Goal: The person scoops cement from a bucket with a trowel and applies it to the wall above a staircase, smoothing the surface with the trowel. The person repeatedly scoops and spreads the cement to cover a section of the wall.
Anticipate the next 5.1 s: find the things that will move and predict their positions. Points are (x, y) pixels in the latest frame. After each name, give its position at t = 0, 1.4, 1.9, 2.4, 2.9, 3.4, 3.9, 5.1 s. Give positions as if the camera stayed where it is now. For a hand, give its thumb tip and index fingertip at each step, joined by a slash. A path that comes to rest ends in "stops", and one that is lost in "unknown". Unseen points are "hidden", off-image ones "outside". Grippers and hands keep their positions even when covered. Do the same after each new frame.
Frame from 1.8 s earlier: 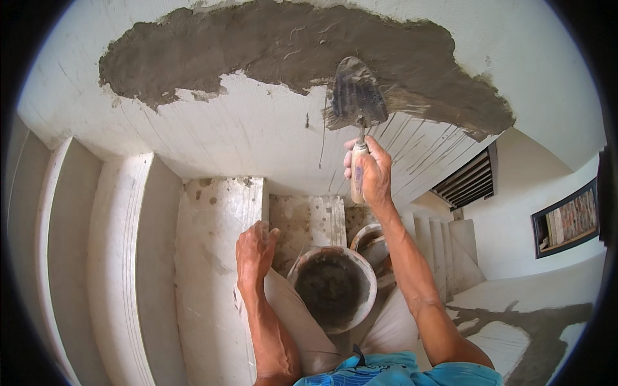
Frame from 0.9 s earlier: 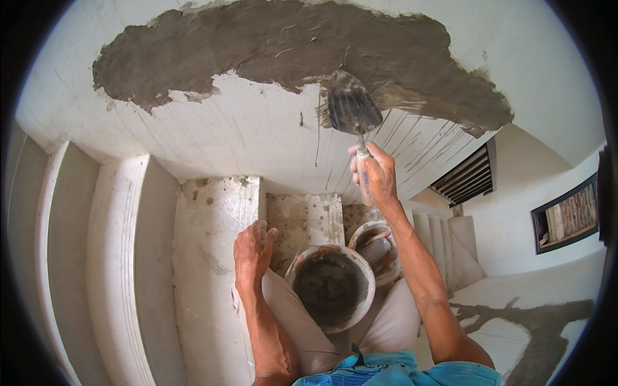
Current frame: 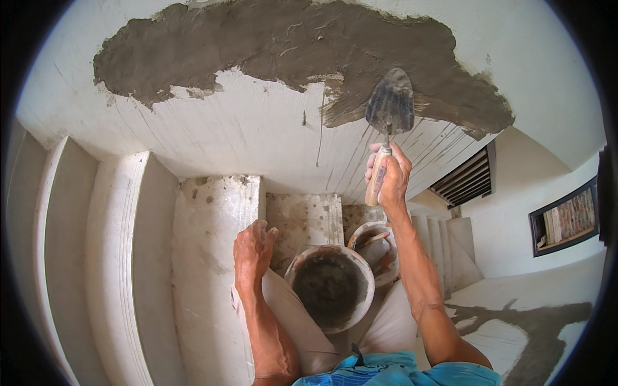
metal trowel with wooden handle: (389, 123) (359, 104) (366, 102) (377, 113) (389, 122) (360, 98) (348, 85) (370, 92)
right hand: (383, 155)/(369, 147) (362, 140)/(348, 134) (367, 141)/(354, 134) (376, 151)/(363, 142) (383, 154)/(370, 148) (361, 135)/(346, 129) (354, 126)/(338, 120) (370, 130)/(356, 124)

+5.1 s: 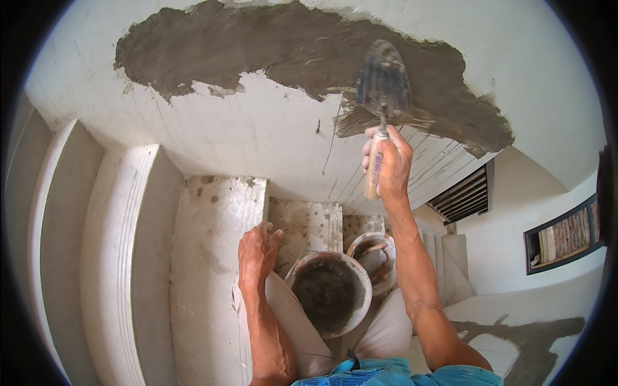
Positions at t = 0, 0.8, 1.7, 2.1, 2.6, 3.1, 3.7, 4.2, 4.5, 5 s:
metal trowel with wooden handle: (383, 107) (378, 110) (370, 98) (384, 114) (328, 92) (343, 125) (352, 126) (368, 113) (331, 98) (333, 123)
right hand: (381, 142)/(367, 135) (370, 144)/(359, 138) (370, 135)/(358, 133) (380, 152)/(367, 147) (335, 128)/(322, 128) (349, 158)/(337, 158) (354, 159)/(344, 156) (363, 146)/(350, 142) (337, 134)/(324, 133) (339, 159)/(328, 155)

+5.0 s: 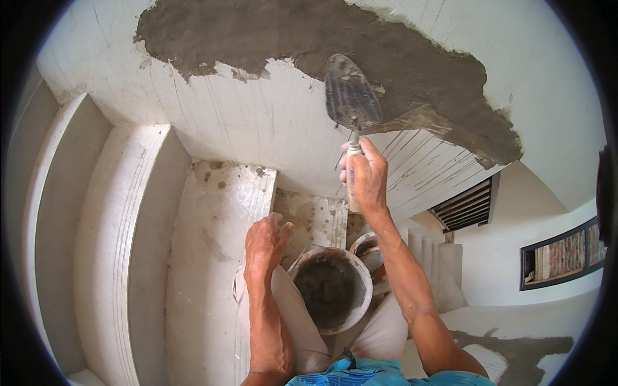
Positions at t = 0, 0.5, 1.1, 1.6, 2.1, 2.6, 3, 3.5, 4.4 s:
metal trowel with wooden handle: (353, 120) (368, 121) (360, 123) (404, 135) (407, 162) (378, 255) (352, 280) (337, 283) (334, 284)
right hand: (356, 155)/(345, 151) (368, 152)/(359, 152) (358, 153)/(352, 155) (391, 164)/(381, 160) (400, 190)/(391, 185) (409, 269)/(408, 258) (371, 286)/(367, 281) (350, 289)/(349, 283) (350, 294)/(344, 284)

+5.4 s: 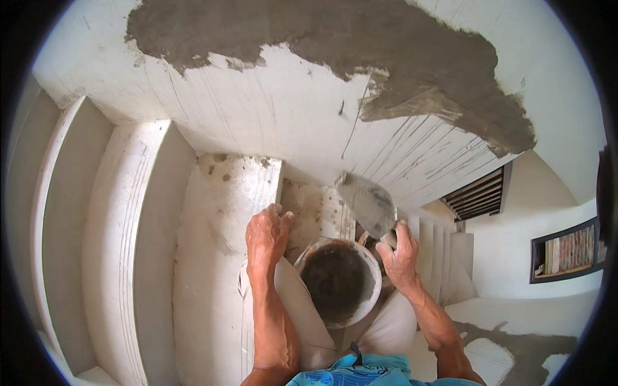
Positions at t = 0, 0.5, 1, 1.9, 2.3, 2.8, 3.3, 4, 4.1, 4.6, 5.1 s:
metal trowel with wooden handle: (375, 214) (360, 102) (369, 90) (352, 103) (340, 94) (355, 101) (377, 106) (356, 99) (350, 97) (364, 97) (391, 102)
right hand: (382, 243)/(391, 227) (367, 156)/(372, 140) (372, 135)/(361, 125) (368, 146)/(351, 135) (357, 133)/(338, 125) (375, 140)/(356, 132) (390, 141)/(376, 134) (367, 134)/(356, 129) (361, 134)/(351, 129) (373, 138)/(361, 131) (389, 137)/(376, 129)

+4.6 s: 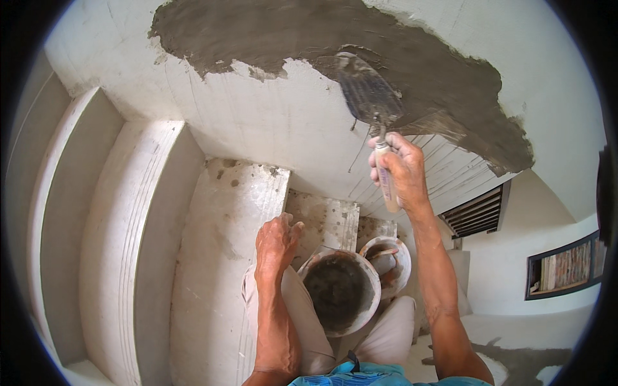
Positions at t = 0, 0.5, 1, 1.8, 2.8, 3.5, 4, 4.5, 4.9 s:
metal trowel with wooden handle: (378, 115) (402, 121) (343, 106) (358, 110) (360, 110) (359, 104) (384, 119) (352, 108) (346, 108)
right hand: (383, 154)/(372, 147) (398, 154)/(386, 146) (346, 142)/(334, 137) (359, 143)/(349, 138) (361, 147)/(349, 141) (362, 140)/(350, 135) (380, 152)/(367, 143) (351, 141)/(340, 137) (347, 143)/(336, 139)

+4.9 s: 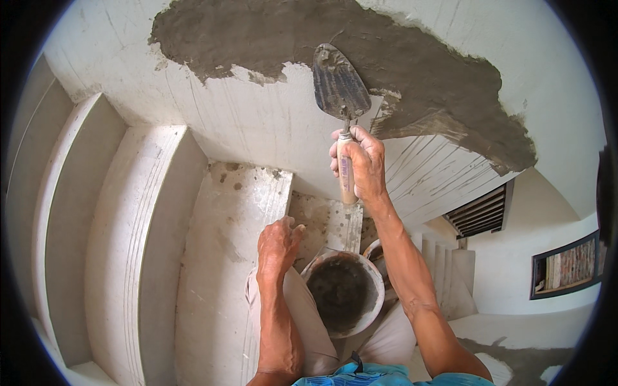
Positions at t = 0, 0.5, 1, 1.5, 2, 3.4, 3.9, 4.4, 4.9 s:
metal trowel with wooden handle: (346, 110) (334, 117) (340, 120) (343, 121) (340, 122) (389, 105) (389, 95) (373, 105) (391, 111)
right hand: (347, 145)/(336, 141) (336, 152)/(326, 149) (335, 154)/(326, 148) (347, 153)/(335, 148) (343, 156)/(333, 154) (391, 140)/(378, 133) (393, 134)/(381, 125) (373, 140)/(361, 136) (389, 148)/(377, 142)

